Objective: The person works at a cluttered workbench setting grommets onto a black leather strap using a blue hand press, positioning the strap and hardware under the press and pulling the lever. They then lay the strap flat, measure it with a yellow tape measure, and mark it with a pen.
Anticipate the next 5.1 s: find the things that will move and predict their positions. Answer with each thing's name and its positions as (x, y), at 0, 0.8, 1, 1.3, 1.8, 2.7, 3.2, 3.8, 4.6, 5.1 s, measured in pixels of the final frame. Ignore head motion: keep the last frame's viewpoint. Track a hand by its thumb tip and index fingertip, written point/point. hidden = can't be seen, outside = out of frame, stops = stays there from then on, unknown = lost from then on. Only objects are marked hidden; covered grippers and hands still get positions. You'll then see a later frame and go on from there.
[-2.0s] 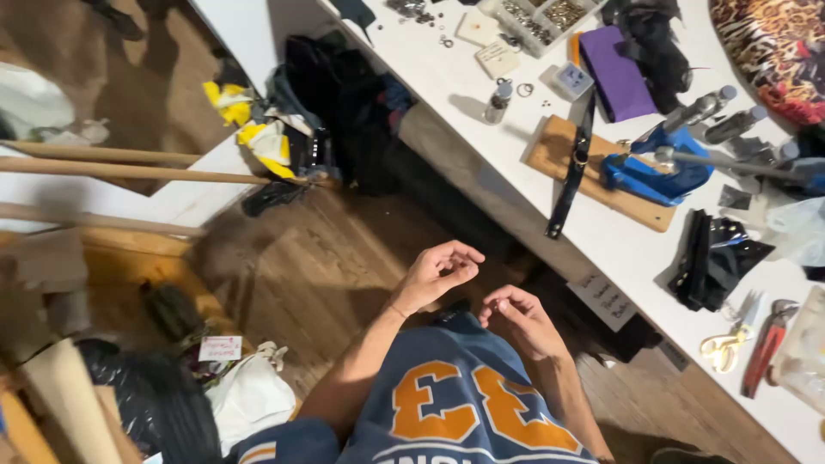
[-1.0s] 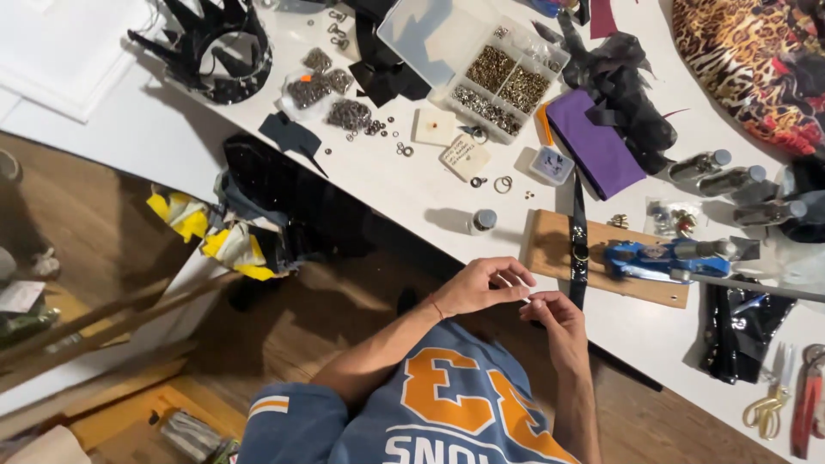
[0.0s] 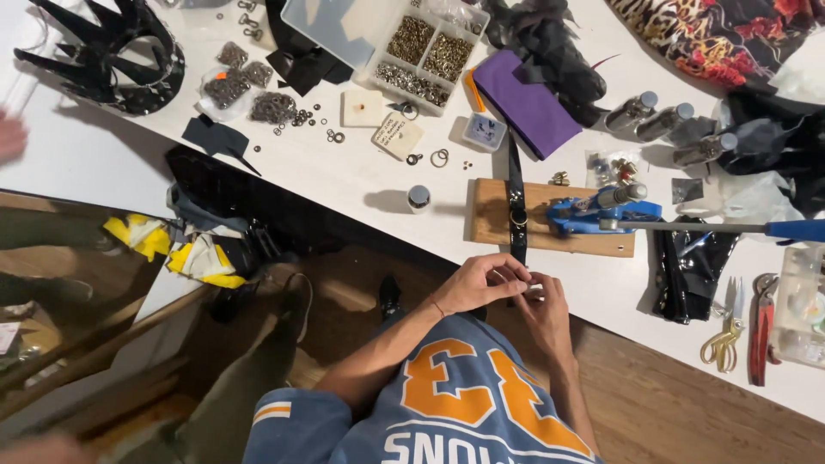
black leather strap with metal ring: (518, 215) (518, 215) (518, 215) (518, 215) (518, 215) (518, 215) (518, 233) (526, 236) (514, 250) (513, 249)
left hand: (522, 287)/(526, 279) (525, 293)/(529, 283) (526, 294)/(529, 284) (525, 294)/(529, 284) (527, 301)/(531, 289) (509, 279)/(510, 273) (485, 248)/(479, 242) (512, 247)/(534, 245) (446, 176)/(444, 177) (446, 176)/(452, 172)
right hand: (515, 293)/(527, 275) (519, 294)/(528, 283) (517, 295)/(527, 285) (511, 290)/(520, 277) (514, 289)/(520, 271) (498, 291)/(520, 286) (502, 274)/(524, 269) (530, 292)/(542, 280) (511, 277)/(531, 258) (516, 281)/(540, 262)

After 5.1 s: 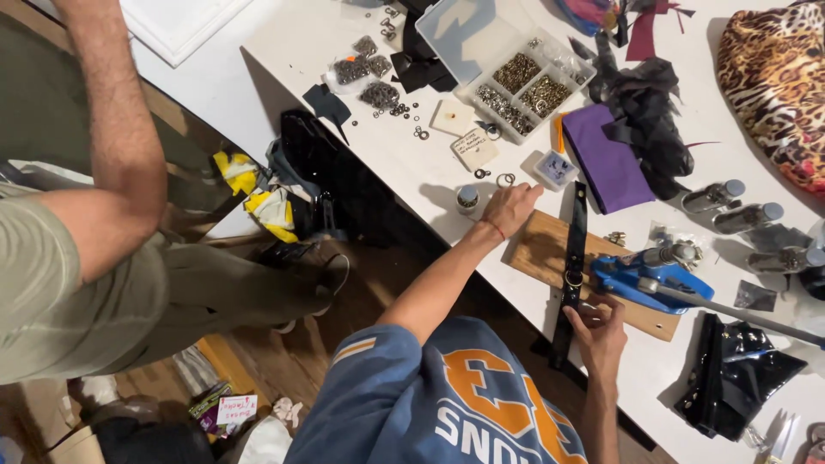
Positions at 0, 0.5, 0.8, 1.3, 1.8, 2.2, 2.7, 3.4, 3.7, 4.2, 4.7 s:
black leather strap with metal ring: (574, 277) (578, 278) (581, 281) (584, 282) (577, 275) (579, 286) (570, 295) (612, 345) (622, 361) (640, 383) (594, 337)
left hand: (527, 192)/(533, 190) (577, 294)/(582, 267) (581, 308)/(602, 274) (589, 316)/(601, 283) (565, 274)/(568, 252) (560, 281)/(582, 262) (559, 311)/(569, 300) (599, 367)/(589, 339) (608, 375)/(605, 355) (619, 391)/(627, 379) (564, 351)/(573, 334)
right hand: (567, 311)/(597, 300) (581, 315)/(592, 299) (588, 320)/(587, 308) (591, 322)/(591, 315) (591, 317)/(597, 316) (569, 306)/(578, 305) (565, 321)/(570, 320) (593, 374)/(601, 373) (601, 383)/(614, 380) (615, 394)/(649, 399) (588, 358)/(612, 347)

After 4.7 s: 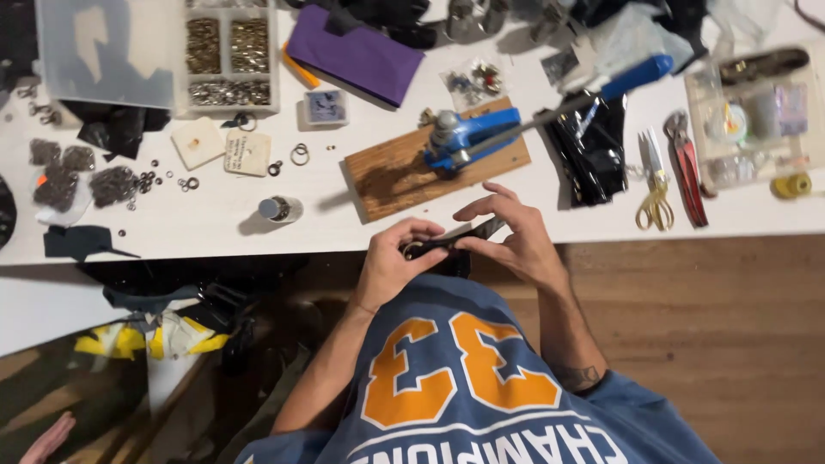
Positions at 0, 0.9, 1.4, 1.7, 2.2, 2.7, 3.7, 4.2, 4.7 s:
black leather strap with metal ring: (428, 245) (335, 240) (338, 241) (335, 241) (358, 228) (359, 215) (358, 212) (357, 219) (244, 245)
left hand: (445, 255)/(440, 235) (336, 243)/(342, 230) (337, 239)/(337, 228) (335, 239)/(335, 226) (357, 230)/(352, 210) (361, 228)/(346, 203) (355, 232)/(338, 218) (347, 236)/(333, 222) (237, 246)/(224, 242)
right hand: (461, 246)/(467, 221) (342, 137)/(341, 136) (348, 132)/(351, 138) (337, 135)/(343, 130) (386, 209)/(386, 200) (385, 217)/(379, 207) (379, 226)/(383, 217) (383, 225)/(393, 211) (339, 162)/(337, 151)

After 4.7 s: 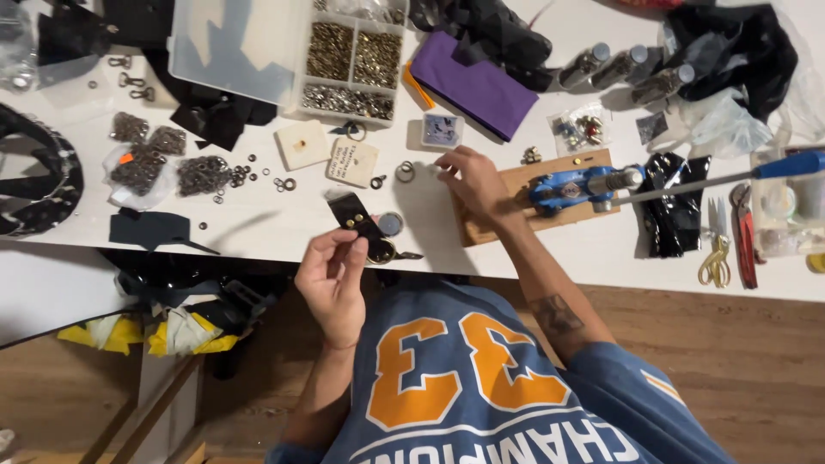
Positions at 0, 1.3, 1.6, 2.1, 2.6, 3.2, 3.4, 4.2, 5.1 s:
black leather strap with metal ring: (374, 245) (449, 229) (454, 233) (454, 232) (454, 222) (459, 237) (463, 242) (473, 246) (488, 224)
left hand: (367, 245)/(353, 238) (443, 252)/(429, 212) (446, 258)/(439, 230) (449, 249)/(445, 234) (446, 249)/(432, 230) (462, 258)/(427, 235) (463, 261)/(428, 241) (467, 266)/(436, 255) (488, 267)/(459, 244)
right hand: (441, 174)/(440, 164) (467, 266)/(473, 256) (466, 268)/(471, 257) (462, 272)/(465, 262) (471, 264)/(474, 252) (476, 267)/(484, 256) (478, 267)/(486, 257) (482, 261)/(516, 242) (493, 261)/(515, 221)

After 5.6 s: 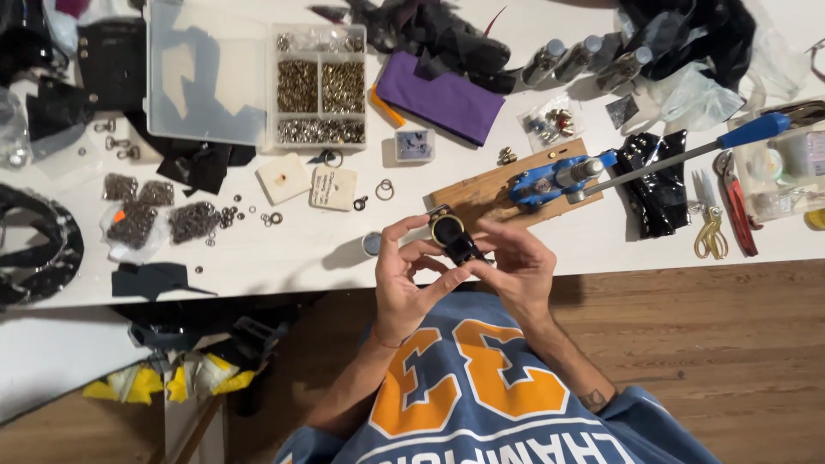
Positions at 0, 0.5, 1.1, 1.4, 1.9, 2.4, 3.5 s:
black leather strap with metal ring: (449, 233) (452, 235) (456, 238) (458, 244) (482, 233) (497, 235) (515, 189)
left hand: (464, 272)/(429, 222) (462, 269)/(427, 211) (454, 253)/(446, 236) (455, 257)/(443, 247) (478, 253)/(469, 210) (494, 237)/(513, 219) (507, 184)/(512, 177)
right hand: (473, 265)/(488, 220) (474, 268)/(482, 228) (473, 259)/(478, 224) (479, 265)/(483, 229) (481, 278)/(512, 231) (515, 248)/(515, 236) (526, 200)/(524, 199)

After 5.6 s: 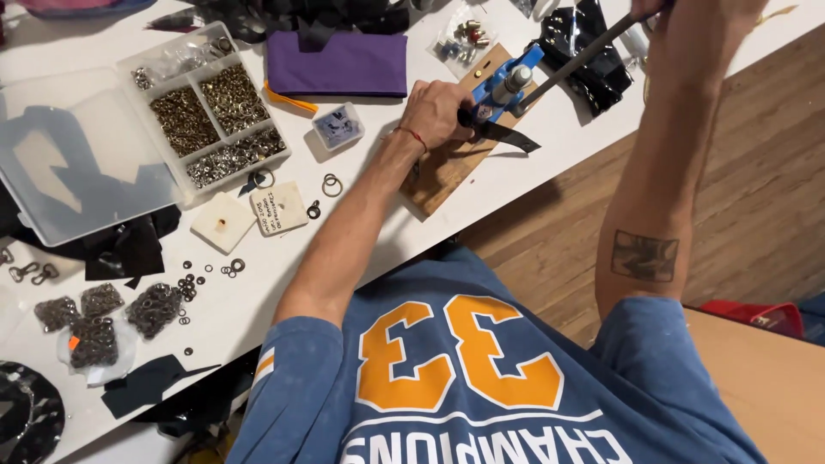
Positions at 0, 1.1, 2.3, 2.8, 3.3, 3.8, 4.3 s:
black leather strap with metal ring: (469, 119) (469, 123) (471, 139) (455, 157) (456, 179) (475, 186) (478, 186)
blue hand press with lever: hidden (560, 36) (589, 150) (571, 151) stops
left hand: (467, 135)/(471, 115) (471, 133)/(472, 122) (481, 148)/(483, 129) (476, 160)/(475, 143) (487, 194)/(484, 181) (471, 203)/(474, 192) (455, 211)/(453, 200)

